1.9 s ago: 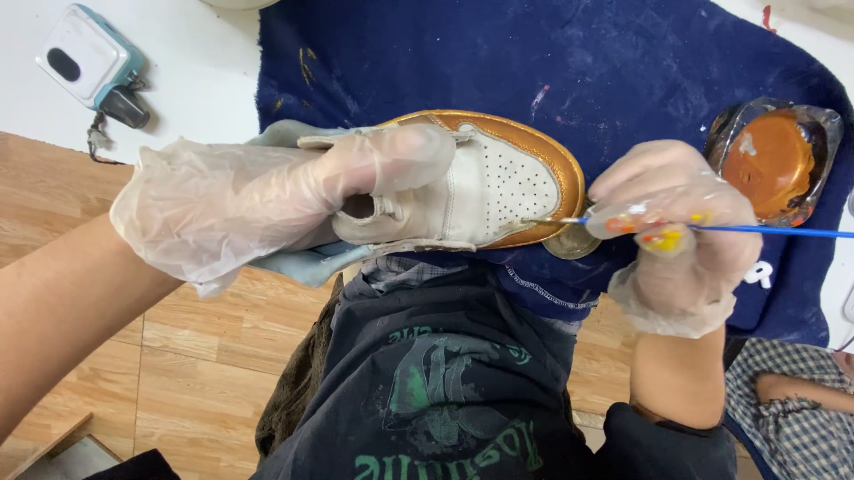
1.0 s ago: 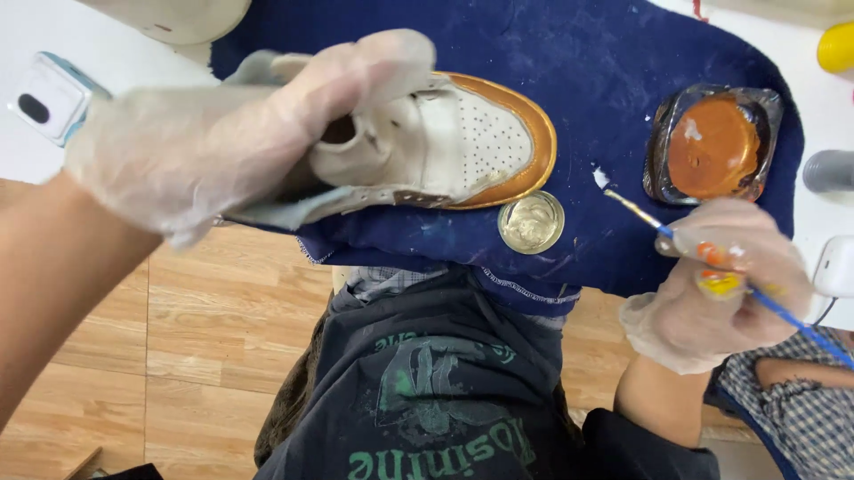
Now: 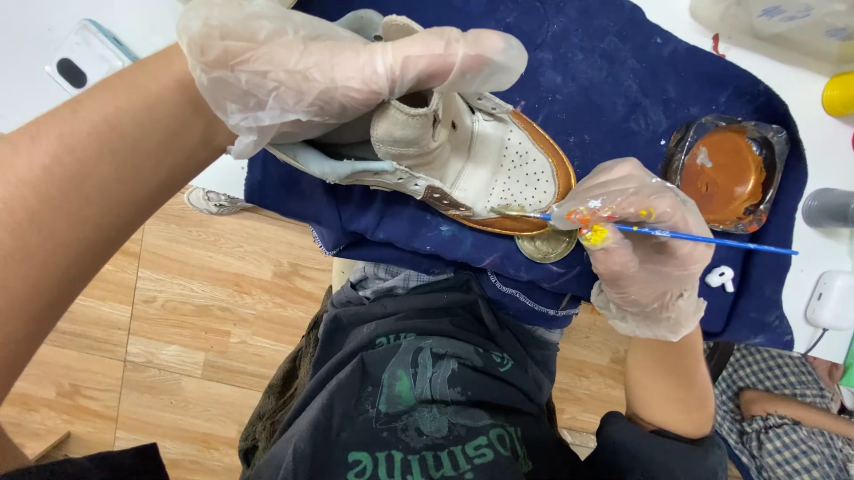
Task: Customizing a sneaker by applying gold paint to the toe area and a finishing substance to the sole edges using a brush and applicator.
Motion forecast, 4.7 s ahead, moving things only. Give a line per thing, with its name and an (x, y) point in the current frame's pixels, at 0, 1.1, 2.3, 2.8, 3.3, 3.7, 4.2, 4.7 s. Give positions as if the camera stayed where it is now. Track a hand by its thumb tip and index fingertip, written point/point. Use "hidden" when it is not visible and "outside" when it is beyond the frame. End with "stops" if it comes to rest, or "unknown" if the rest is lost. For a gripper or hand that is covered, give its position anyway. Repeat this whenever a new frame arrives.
thin blue paintbrush: (647, 231) (643, 228) (667, 236) (673, 232) (670, 233) (654, 233) (649, 242) (663, 240)
left hand: (505, 49)/(391, 121) (499, 54)/(461, 92) outside/(455, 116) (510, 79)/(452, 146) outside/(447, 52) outside/(433, 59) (504, 75)/(385, 128) (510, 72)/(394, 128)
right hand: (586, 220)/(597, 212) (586, 219)/(590, 209) (604, 224)/(613, 216) (607, 223)/(613, 212) (603, 223)/(627, 202) (597, 222)/(597, 211) (583, 234)/(578, 226) (606, 230)/(601, 224)

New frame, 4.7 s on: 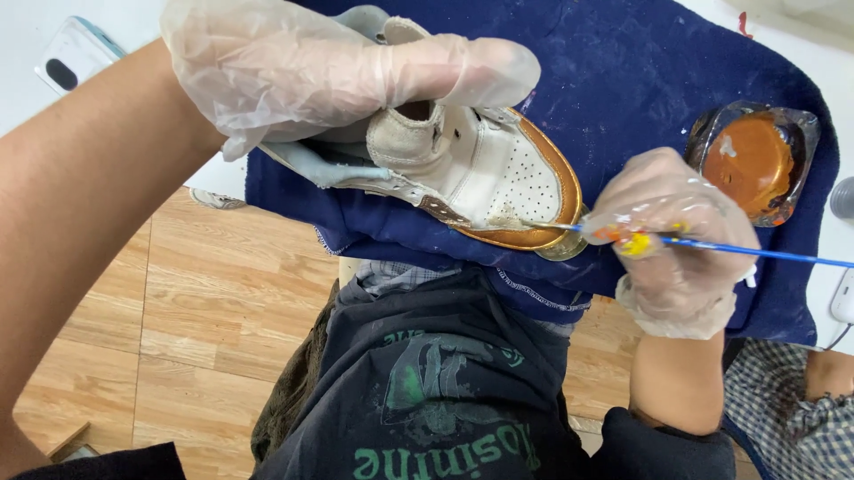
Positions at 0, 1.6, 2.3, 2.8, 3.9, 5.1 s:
white and gold sneaker: (419, 152) (420, 154) (422, 154) (421, 153) (424, 152) (452, 127)
thin blue paintbrush: (687, 243) (670, 241) (684, 227) (687, 225) (714, 227) outside
left hand: (521, 64)/(395, 128) (524, 70)/(402, 142) (527, 60)/(377, 125) (537, 63)/(385, 132) (504, 7)/(435, 103) (448, 40)/(445, 109)
right hand: (625, 232)/(619, 225) (616, 226)/(605, 220) (624, 209)/(647, 199) (630, 206)/(626, 202) (639, 221)/(652, 205) outside

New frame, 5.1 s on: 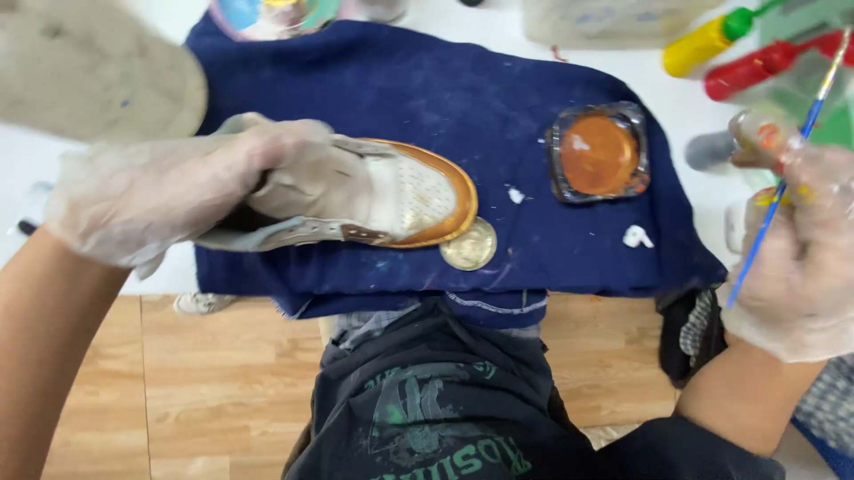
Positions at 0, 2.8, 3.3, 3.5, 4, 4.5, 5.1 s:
white and gold sneaker: (334, 193) (319, 175) stops
thin blue paintbrush: (790, 167) (627, 146) stops
large translucent plastic bottle: (100, 73) hidden (282, 455) (358, 405) (573, 381) (550, 365) (551, 347)
red bottle cap: hidden hidden hidden hidden (461, 416) (430, 350) (451, 321)
right hand: (773, 186)/(767, 137) (787, 178)/(747, 204) outside outside/(402, 479) (520, 441)/(532, 412) (498, 355)/(485, 353) (501, 340)/(504, 337)

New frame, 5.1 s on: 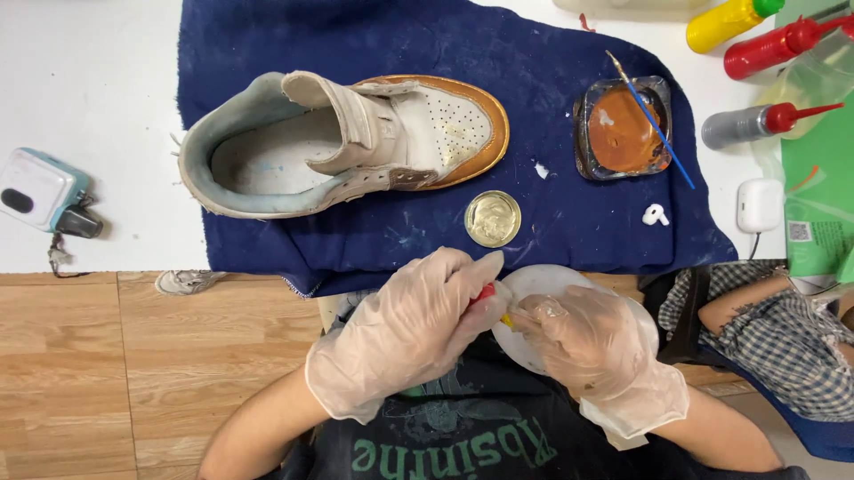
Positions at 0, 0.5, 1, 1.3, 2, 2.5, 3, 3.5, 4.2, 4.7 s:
large translucent plastic bottle: (567, 320) (564, 326) (603, 323) stops
red bottle cap: (483, 293) (450, 306) (421, 285) (412, 282) stops
left hand: (493, 307)/(499, 263) (489, 293)/(434, 318) (442, 299)/(434, 247) (433, 298)/(423, 244) (426, 296)/(413, 245) (428, 297)/(414, 245) (427, 299)/(423, 245) (428, 299)/(421, 245) (427, 301)/(419, 246) (427, 300)/(413, 246)
right hand: (524, 313)/(526, 310) (521, 330)/(527, 312) (589, 280)/(602, 302) (607, 276)/(604, 286) (586, 272)/(621, 296) (586, 269)/(599, 283) (585, 268)/(593, 273) (582, 265)/(599, 281) (580, 268)/(593, 271) (575, 266)/(595, 275)

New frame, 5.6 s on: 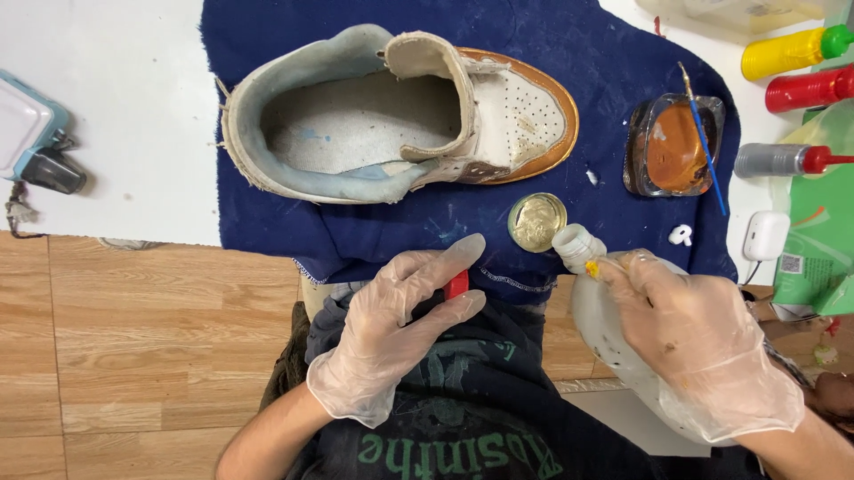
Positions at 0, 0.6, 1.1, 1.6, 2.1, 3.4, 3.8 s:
large translucent plastic bottle: (632, 331) (632, 332) (695, 348) (764, 112) outside outside outside
red bottle cap: (458, 284) (631, 290) hidden hidden hidden hidden hidden
left hand: (476, 304)/(473, 246) (624, 310)/(673, 244) outside (631, 108)/(634, 78) outside unknown
right hand: (617, 278)/(634, 293) (686, 302)/(664, 343) (789, 327)/(709, 305) outside/(838, 147) outside unknown

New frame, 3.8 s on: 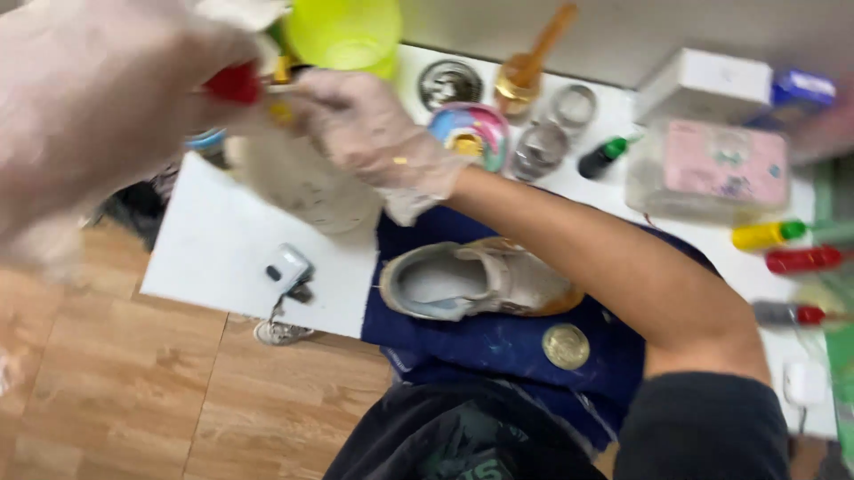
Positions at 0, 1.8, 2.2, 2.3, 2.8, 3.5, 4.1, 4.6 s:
large translucent plastic bottle: (304, 167) (368, 203) stops
white wireless earbud: hidden (693, 362) (679, 373) (676, 386) (682, 364) (695, 382) hidden hidden
right hand: (281, 101)/(278, 124) (712, 375)/(705, 357) (687, 378)/(699, 380) (687, 390)/(701, 388) (701, 377)/(701, 366) (693, 390)/(709, 383) unknown

